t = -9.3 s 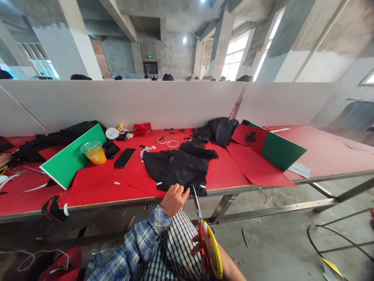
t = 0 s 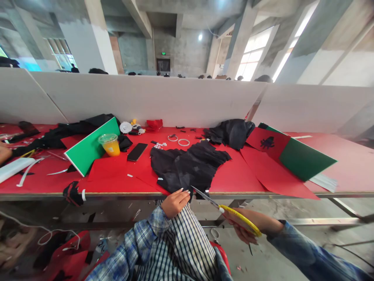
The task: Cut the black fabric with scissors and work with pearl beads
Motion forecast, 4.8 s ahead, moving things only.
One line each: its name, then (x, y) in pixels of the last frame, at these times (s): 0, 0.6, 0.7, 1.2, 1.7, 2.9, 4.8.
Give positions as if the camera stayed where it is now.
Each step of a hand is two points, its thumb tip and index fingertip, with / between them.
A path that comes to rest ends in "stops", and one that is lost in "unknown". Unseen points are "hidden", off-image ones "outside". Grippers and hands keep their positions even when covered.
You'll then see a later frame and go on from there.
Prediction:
scissors with yellow and red handles: (224, 209) (221, 209) (218, 205) (219, 202) (213, 209) (211, 203) (203, 209)
left hand: (186, 201)/(190, 197) (186, 201)/(190, 198) (186, 201)/(190, 197) (186, 201)/(191, 197) (188, 203)/(192, 198) (177, 195)/(183, 193) (175, 199)/(180, 195)
right hand: (219, 207)/(229, 222) (215, 207)/(224, 226) (214, 204)/(224, 224) (215, 202)/(225, 221) (212, 215)/(218, 227) (209, 199)/(210, 225) (208, 208)/(198, 230)

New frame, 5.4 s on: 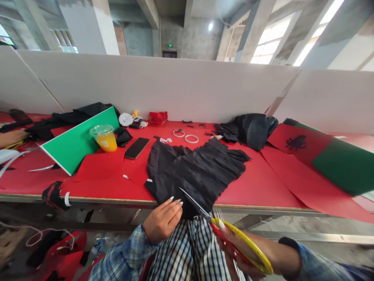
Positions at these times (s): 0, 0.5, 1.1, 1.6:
scissors with yellow and red handles: (216, 222) (217, 223) (220, 201) (218, 198)
left hand: (178, 218)/(185, 211) (175, 216)/(182, 211) (169, 209)/(179, 207) (162, 203)/(171, 202)
right hand: (216, 221)/(220, 251) (216, 226)/(230, 249) (221, 195)/(232, 213) (220, 198)/(234, 213)

